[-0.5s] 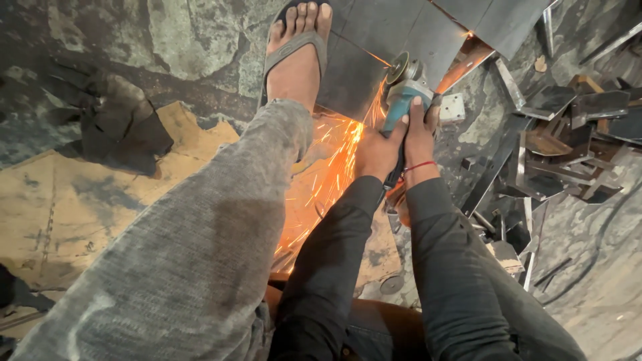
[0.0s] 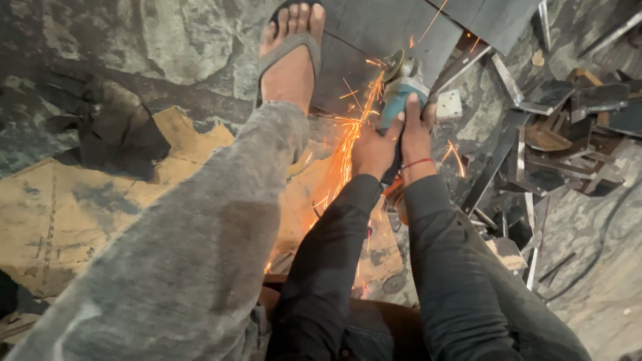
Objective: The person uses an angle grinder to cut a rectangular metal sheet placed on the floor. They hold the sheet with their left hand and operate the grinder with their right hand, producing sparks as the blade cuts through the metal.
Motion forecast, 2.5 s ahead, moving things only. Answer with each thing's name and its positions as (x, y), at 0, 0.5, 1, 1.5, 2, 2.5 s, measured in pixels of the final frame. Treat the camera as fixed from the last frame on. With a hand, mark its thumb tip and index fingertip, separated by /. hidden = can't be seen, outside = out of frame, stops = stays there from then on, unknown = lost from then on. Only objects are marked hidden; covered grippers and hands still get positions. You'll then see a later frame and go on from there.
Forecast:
teal angle grinder: (401, 97) (405, 96) (402, 96) (401, 99) (412, 123) (518, 213)
left hand: (402, 117)/(380, 130) (405, 115)/(378, 122) (401, 116)/(372, 136) (401, 119)/(377, 140) (414, 147)/(382, 155) (511, 261)/(457, 212)
right hand: (415, 98)/(416, 95) (416, 98)/(415, 97) (413, 96)/(424, 91) (412, 99)/(430, 97) (425, 131)/(430, 117) (539, 236)/(492, 204)

